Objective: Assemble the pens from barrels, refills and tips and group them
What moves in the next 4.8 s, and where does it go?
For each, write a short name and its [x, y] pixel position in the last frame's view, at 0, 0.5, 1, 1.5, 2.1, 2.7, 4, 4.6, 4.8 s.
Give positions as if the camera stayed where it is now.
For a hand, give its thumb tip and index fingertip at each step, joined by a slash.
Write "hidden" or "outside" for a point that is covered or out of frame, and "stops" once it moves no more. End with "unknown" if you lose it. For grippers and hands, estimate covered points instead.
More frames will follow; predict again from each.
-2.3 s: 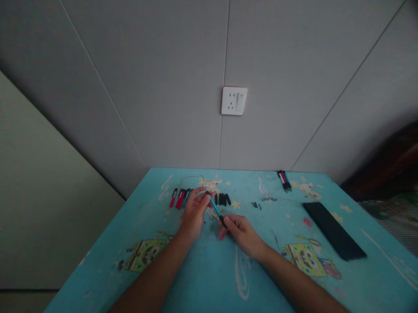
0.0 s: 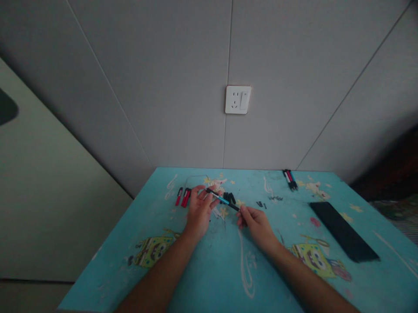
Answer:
blue pen with black grip: [224, 201] [223, 203] [221, 205] [221, 207] [234, 227] [260, 224] [255, 221] [241, 209] [254, 199]
small black pen tip: [240, 210] [241, 216] hidden hidden [233, 252] [253, 247] [248, 244] [243, 192] [257, 190]
left hand: [210, 195]/[204, 188] [209, 195]/[204, 187] [209, 194]/[205, 186] [219, 199]/[212, 183] [238, 217]/[230, 193] [231, 213]/[236, 211] [238, 223]/[242, 222] [238, 223]/[236, 227] [234, 221]/[234, 224]
right hand: [242, 208]/[236, 218] [236, 216]/[234, 222] [234, 215]/[229, 226] [233, 218]/[225, 238] [242, 209]/[236, 207] [268, 198]/[271, 215] [263, 198]/[257, 209] [238, 216]/[234, 212] [252, 204]/[247, 198]

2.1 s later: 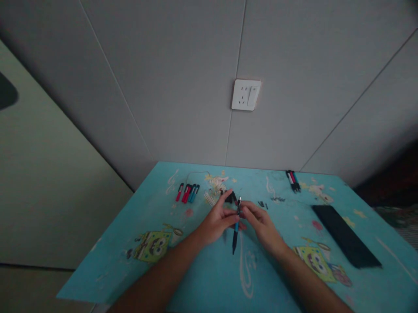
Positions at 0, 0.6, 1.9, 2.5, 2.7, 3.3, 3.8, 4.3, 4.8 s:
blue pen with black grip: [236, 228] [263, 226] [258, 222] [244, 209] [258, 200] [305, 181] [299, 180] [302, 183] [302, 183]
small black pen tip: [233, 252] [254, 248] [250, 244] [246, 191] [261, 190] hidden hidden hidden hidden
left hand: [240, 217]/[232, 191] [233, 212]/[238, 210] [239, 222]/[244, 222] [239, 223]/[237, 226] [235, 220]/[235, 223] [236, 222]/[233, 228] [231, 214]/[229, 219] [203, 193]/[204, 193] [198, 194]/[199, 191]
right hand: [245, 209]/[238, 206] [271, 199]/[274, 217] [267, 199]/[260, 210] [241, 216]/[236, 211] [255, 204]/[249, 198] [303, 185]/[308, 185] [299, 181]/[303, 186] [280, 189]/[277, 183] [247, 220]/[242, 218]

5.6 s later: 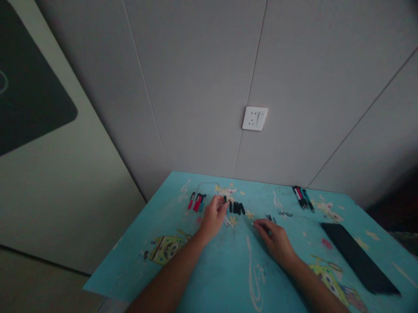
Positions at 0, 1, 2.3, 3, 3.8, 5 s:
blue pen barrel: [223, 203] [243, 215] [242, 216] [253, 224] [258, 231] [257, 233]
left hand: [227, 205]/[226, 200] [241, 218]/[237, 212] [238, 214]/[234, 203] [251, 231]/[252, 231] [219, 212]/[219, 214] [225, 223]/[223, 225]
right hand: [258, 228]/[254, 226] [250, 223]/[249, 223] [250, 226]/[248, 225] [255, 229]/[253, 217] [252, 231]/[246, 225] [251, 233]/[245, 229]

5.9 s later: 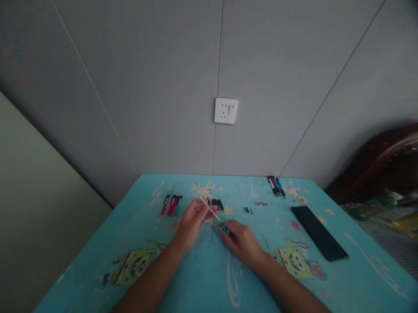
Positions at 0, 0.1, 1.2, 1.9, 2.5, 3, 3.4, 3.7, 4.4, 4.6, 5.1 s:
blue pen barrel: [227, 230] [227, 230] [224, 231] [223, 228] [224, 223] [224, 224] [216, 228] [210, 231] hidden hidden hidden
white pen refill: [210, 209] [210, 211] [220, 216] [219, 217] [216, 215] [217, 218] [219, 215] [214, 207] [217, 213] stops
left hand: [208, 207]/[208, 205] [208, 206]/[207, 204] [222, 222]/[223, 218] [221, 220]/[223, 218] [218, 215]/[222, 219] [219, 219]/[222, 221] [221, 221]/[227, 217] [215, 214]/[217, 211] [216, 218]/[219, 215] [216, 219]/[219, 218] [213, 218]/[216, 218]
right hand: [223, 233]/[221, 232] [223, 233]/[222, 234] [222, 236]/[219, 233] [221, 233]/[220, 238] [225, 228]/[217, 228] [226, 230]/[220, 233] [226, 225]/[221, 231] [244, 212]/[242, 211] [247, 211]/[248, 211] [248, 211]/[250, 212] [246, 209]/[245, 210]

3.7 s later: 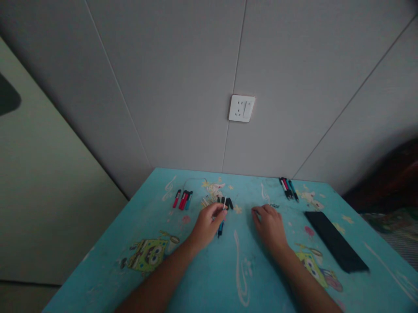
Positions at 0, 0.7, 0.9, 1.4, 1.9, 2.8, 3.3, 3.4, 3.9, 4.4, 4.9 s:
white pen refill: [225, 205] [228, 211] [231, 214] [229, 212] [230, 214] [232, 216] [232, 217] [232, 216] [232, 217] [231, 221] [232, 222]
small pen spring: hidden hidden hidden [250, 210] [249, 211] [240, 213] [238, 214] [238, 215] [238, 215] hidden hidden
left hand: [226, 212]/[228, 209] [226, 216]/[229, 214] [226, 217]/[230, 216] [223, 216]/[227, 217] [225, 219]/[228, 221] [226, 220]/[228, 221] [227, 220]/[229, 222] [227, 220]/[229, 222] [227, 221]/[229, 223] [229, 223]/[231, 224] [231, 226]/[233, 223]
right hand: [255, 213]/[252, 211] [258, 212]/[259, 212] [259, 212]/[260, 213] [257, 210]/[255, 211] [252, 212]/[251, 212] [244, 213]/[241, 210] [243, 214]/[240, 210] [243, 214]/[240, 211] [241, 215]/[238, 213] [237, 220]/[235, 220] [236, 221]/[236, 227]

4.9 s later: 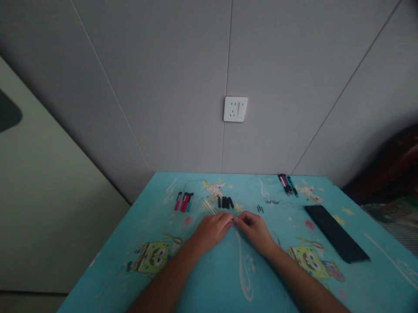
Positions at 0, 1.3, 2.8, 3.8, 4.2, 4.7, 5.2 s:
white pen refill: [233, 220] hidden [229, 212] [229, 212] [229, 212] hidden hidden
black pen grip section: [232, 203] [240, 205] [238, 208] [238, 208] [237, 209] [231, 220] [234, 220]
left hand: [232, 224]/[234, 221] [223, 212]/[226, 208] [226, 216]/[229, 213] [226, 216]/[228, 212] [226, 217]/[229, 214] [232, 226]/[231, 218] [232, 225]/[234, 218]
right hand: [236, 219]/[237, 224] [248, 209]/[246, 204] [247, 210]/[243, 206] [247, 210]/[244, 206] [245, 212]/[241, 208] [238, 221]/[235, 218] [238, 219]/[238, 225]

